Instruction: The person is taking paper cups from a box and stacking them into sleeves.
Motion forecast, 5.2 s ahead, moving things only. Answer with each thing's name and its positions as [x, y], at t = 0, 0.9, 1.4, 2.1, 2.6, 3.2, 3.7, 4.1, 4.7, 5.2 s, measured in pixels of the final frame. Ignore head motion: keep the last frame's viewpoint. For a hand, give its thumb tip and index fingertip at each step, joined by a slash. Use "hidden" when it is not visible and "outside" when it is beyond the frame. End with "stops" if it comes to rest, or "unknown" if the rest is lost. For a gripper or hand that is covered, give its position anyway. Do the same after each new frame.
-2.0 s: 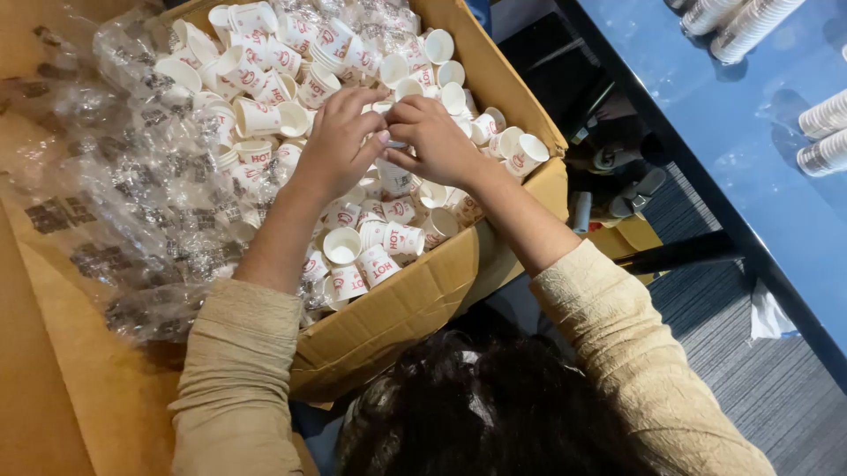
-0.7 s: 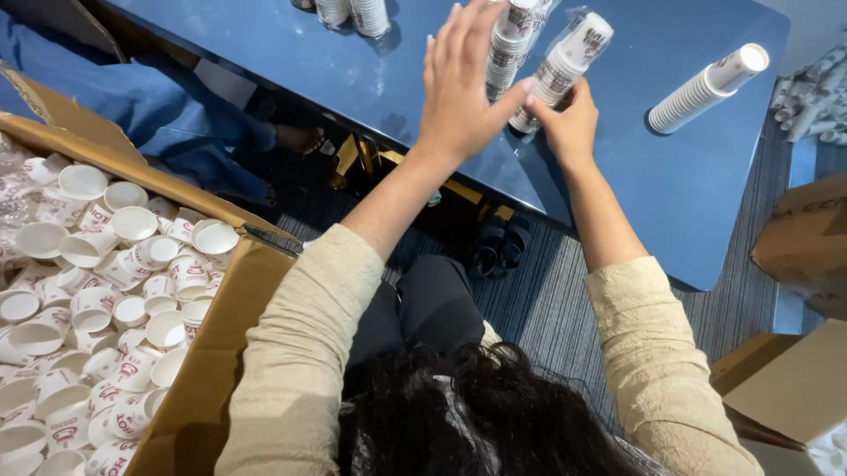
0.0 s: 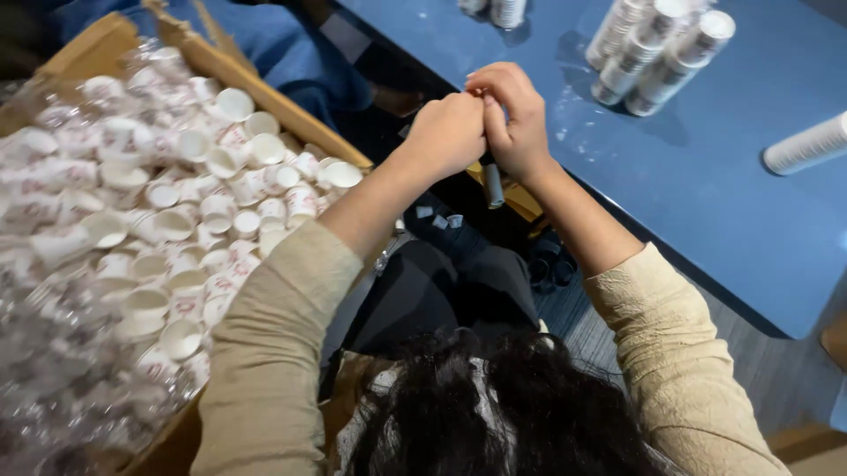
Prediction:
stack of nested paper cups: [82, 206] [82, 206] [156, 216] [124, 251] [82, 323] [120, 318] [89, 326] [96, 331] [65, 326] [80, 345]
white paper cup with red print: hidden hidden hidden hidden [258, 202] [258, 202] [247, 170] [212, 226] hidden hidden
white paper cup with red print: hidden hidden hidden hidden [186, 208] [186, 208] [194, 207] [200, 207] [209, 206] [180, 245]
left hand: [483, 130]/[477, 128] [196, 199]/[193, 184] [205, 196]/[193, 164] [227, 210]/[186, 188] [185, 250]/[155, 235] [239, 264]/[212, 224] [223, 255]/[192, 224] [233, 280]/[210, 226] [198, 274]/[159, 227] [228, 289]/[210, 231]
right hand: [490, 93]/[480, 80] [255, 204]/[248, 192] [253, 224]/[250, 215] [261, 223]/[258, 213] [256, 257]/[244, 228] [233, 224]/[226, 239] [294, 180]/[278, 173] [214, 224]/[198, 217] [227, 202]/[205, 182] [206, 234]/[169, 220]

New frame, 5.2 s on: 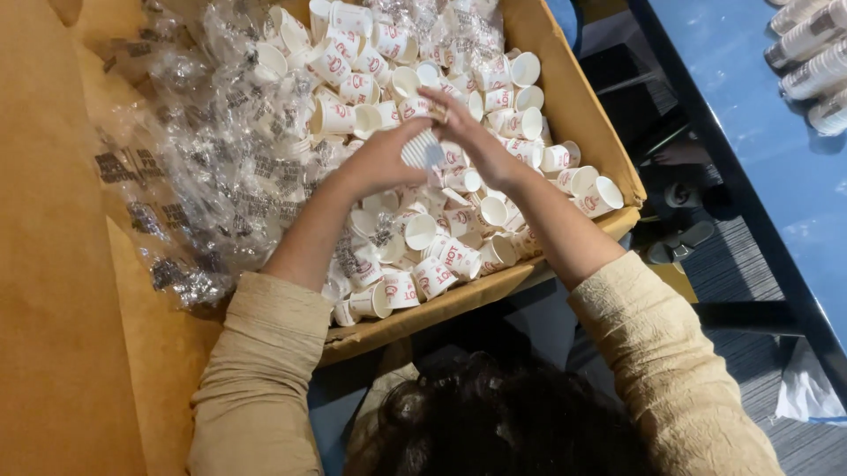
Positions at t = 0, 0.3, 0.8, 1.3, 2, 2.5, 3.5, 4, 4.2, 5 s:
stack of nested paper cups: [421, 148] [400, 124] [407, 137] [416, 138] [432, 156] [435, 154] [421, 136] [429, 127] [427, 126] [421, 122]
white paper cup with red print: hidden hidden [431, 145] [434, 113] hidden hidden hidden hidden hidden hidden
white paper cup with red print: hidden hidden hidden hidden hidden hidden [456, 133] [476, 96] [448, 101] hidden
left hand: [423, 181]/[436, 125] [406, 150]/[400, 96] [407, 166]/[409, 110] [413, 173]/[407, 100] [436, 186]/[425, 140] [439, 180]/[424, 116] [428, 163]/[415, 110] [441, 148]/[423, 89] [436, 152]/[425, 72] [437, 146]/[423, 87]
right hand: [447, 124]/[421, 94] [441, 206]/[415, 171] [440, 158]/[429, 126] [442, 118]/[442, 123] [449, 171]/[444, 142] [445, 139]/[442, 81] [459, 146]/[459, 100] [475, 92]/[478, 79] [455, 109]/[452, 125] [465, 189]/[453, 181]

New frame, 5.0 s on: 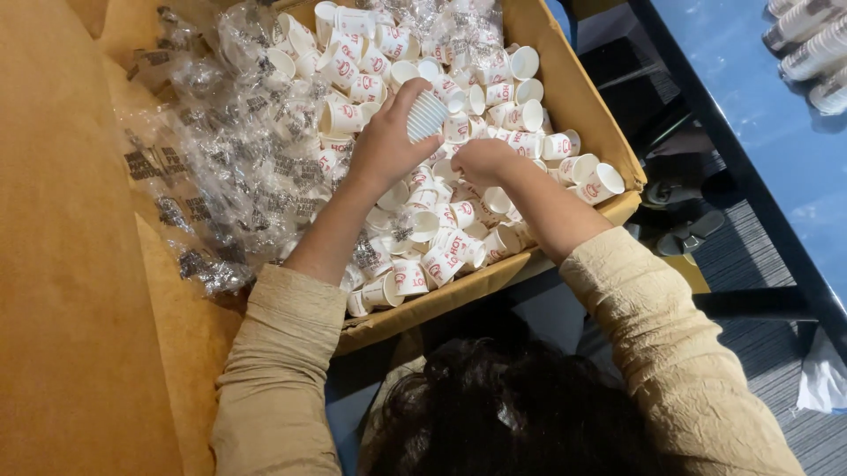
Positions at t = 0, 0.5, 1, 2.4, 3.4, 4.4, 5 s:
stack of nested paper cups: [422, 116] [421, 115] [426, 121] [431, 137] [440, 132] [417, 130] [434, 129]
white paper cup with red print: [453, 168] [457, 114] [445, 100] hidden hidden hidden hidden
left hand: [439, 140]/[422, 81] [430, 130]/[422, 85] [438, 143]/[436, 87] [435, 161]/[438, 110] [433, 168]/[445, 92] [437, 118]/[418, 68] [432, 154]/[442, 90]
right hand: [472, 182]/[460, 175] [465, 138]/[469, 129] [452, 100]/[436, 115] [482, 198]/[476, 179] [467, 113]/[461, 80] [483, 79]/[471, 96] [459, 150]/[445, 138]

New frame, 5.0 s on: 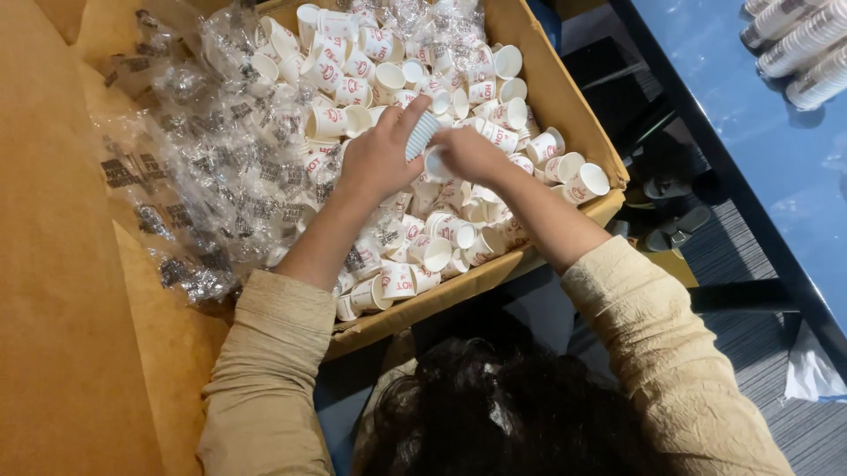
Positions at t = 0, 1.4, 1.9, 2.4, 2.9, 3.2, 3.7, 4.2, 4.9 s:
stack of nested paper cups: [420, 135] [437, 132] [430, 130] [432, 139] [427, 138] [425, 145] [427, 150] [430, 145] [426, 124]
white paper cup with red print: hidden hidden hidden [485, 90] [481, 76] [478, 102] [484, 80] [460, 99] hidden
left hand: [418, 160]/[426, 97] [424, 167]/[442, 96] [440, 158]/[436, 75] [439, 137]/[436, 78] [436, 140]/[431, 85] [413, 122]/[434, 85] [431, 137]/[438, 98] [435, 142]/[438, 96] [422, 117]/[407, 84]
right hand: [446, 155]/[431, 144] [466, 105]/[463, 82] [482, 146]/[486, 112] [478, 98]/[473, 75] [498, 66]/[496, 78] [488, 84]/[489, 91] [502, 66]/[501, 82] [476, 85]/[469, 93] [413, 182]/[442, 69]

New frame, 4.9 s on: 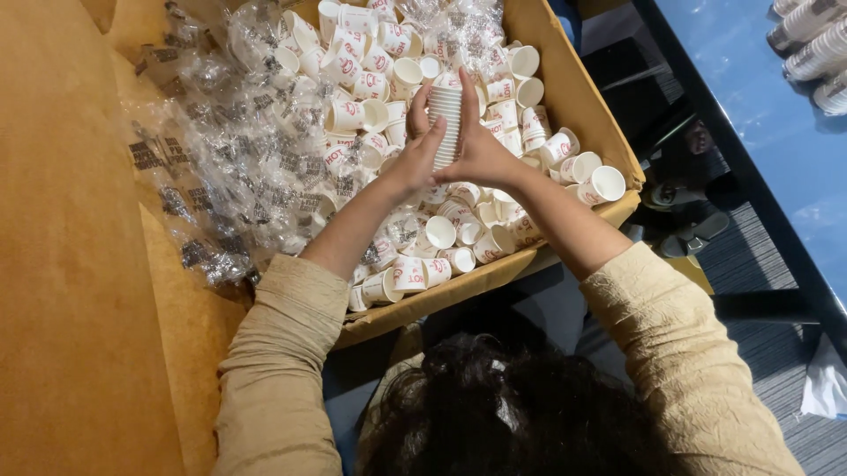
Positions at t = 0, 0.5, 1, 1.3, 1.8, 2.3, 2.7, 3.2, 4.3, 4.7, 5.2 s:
stack of nested paper cups: [445, 122] [458, 109] [482, 82] [517, 66] [518, 73] [521, 64] [543, 63] [524, 70] [529, 68] [545, 64] [525, 68]
clear printed plastic sleeve: hidden [317, 90] [426, 112] [400, 93] [414, 94] [422, 107] [415, 94] [386, 128] [376, 147] [417, 75] [383, 150]
left hand: [441, 115]/[428, 82] [359, 98]/[350, 50] [408, 97]/[411, 77] [351, 85]/[342, 83] [361, 96]/[362, 73] [371, 91]/[369, 92] [340, 73]/[334, 62] [476, 141]/[482, 120] [468, 122]/[459, 122] [461, 133]/[454, 136] [441, 128]/[441, 132]
right hand: [430, 179]/[464, 68] [445, 155]/[473, 55] [457, 125]/[514, 32] [508, 68]/[577, 37] [497, 83]/[571, 27] [486, 90]/[578, 20] [525, 71]/[612, 35] [517, 82]/[581, 29] [513, 86]/[597, 18] [530, 74]/[618, 39] [518, 78]/[590, 39]

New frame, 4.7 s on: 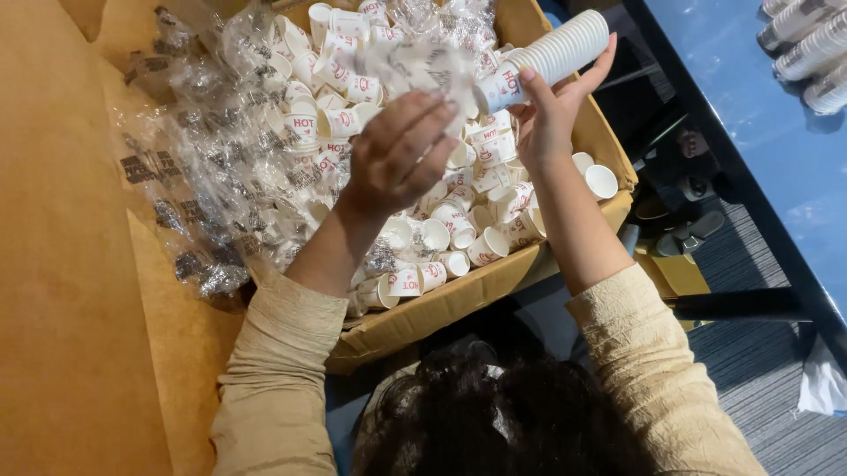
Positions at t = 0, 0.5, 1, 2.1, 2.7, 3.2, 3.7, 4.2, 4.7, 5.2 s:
stack of nested paper cups: [543, 62] [521, 66] [521, 66] [538, 59] [510, 74] [446, 105] [423, 102] [417, 104] [393, 122] [440, 152]
clear printed plastic sleeve: [414, 70] [377, 146] [377, 138] [381, 139] [380, 145] [351, 97] [362, 77] [372, 102] [382, 120] [439, 148]
left hand: [457, 131]/[450, 133] [436, 125]/[436, 129] [433, 101]/[435, 101] [450, 109]/[445, 111] [474, 155]/[445, 47] [454, 110]/[431, 72] [459, 125]/[481, 101] [418, 118]/[418, 80] [461, 138]/[465, 123] [413, 77]/[409, 59]
right hand: [527, 72]/[615, 39] [514, 75]/[587, 38] [485, 86]/[594, 35] [504, 77]/[620, 42] [479, 105]/[582, 38] [467, 129]/[479, 113] [450, 139]/[450, 135] [448, 125]/[443, 110] [425, 180]/[437, 113] [443, 131]/[450, 123]

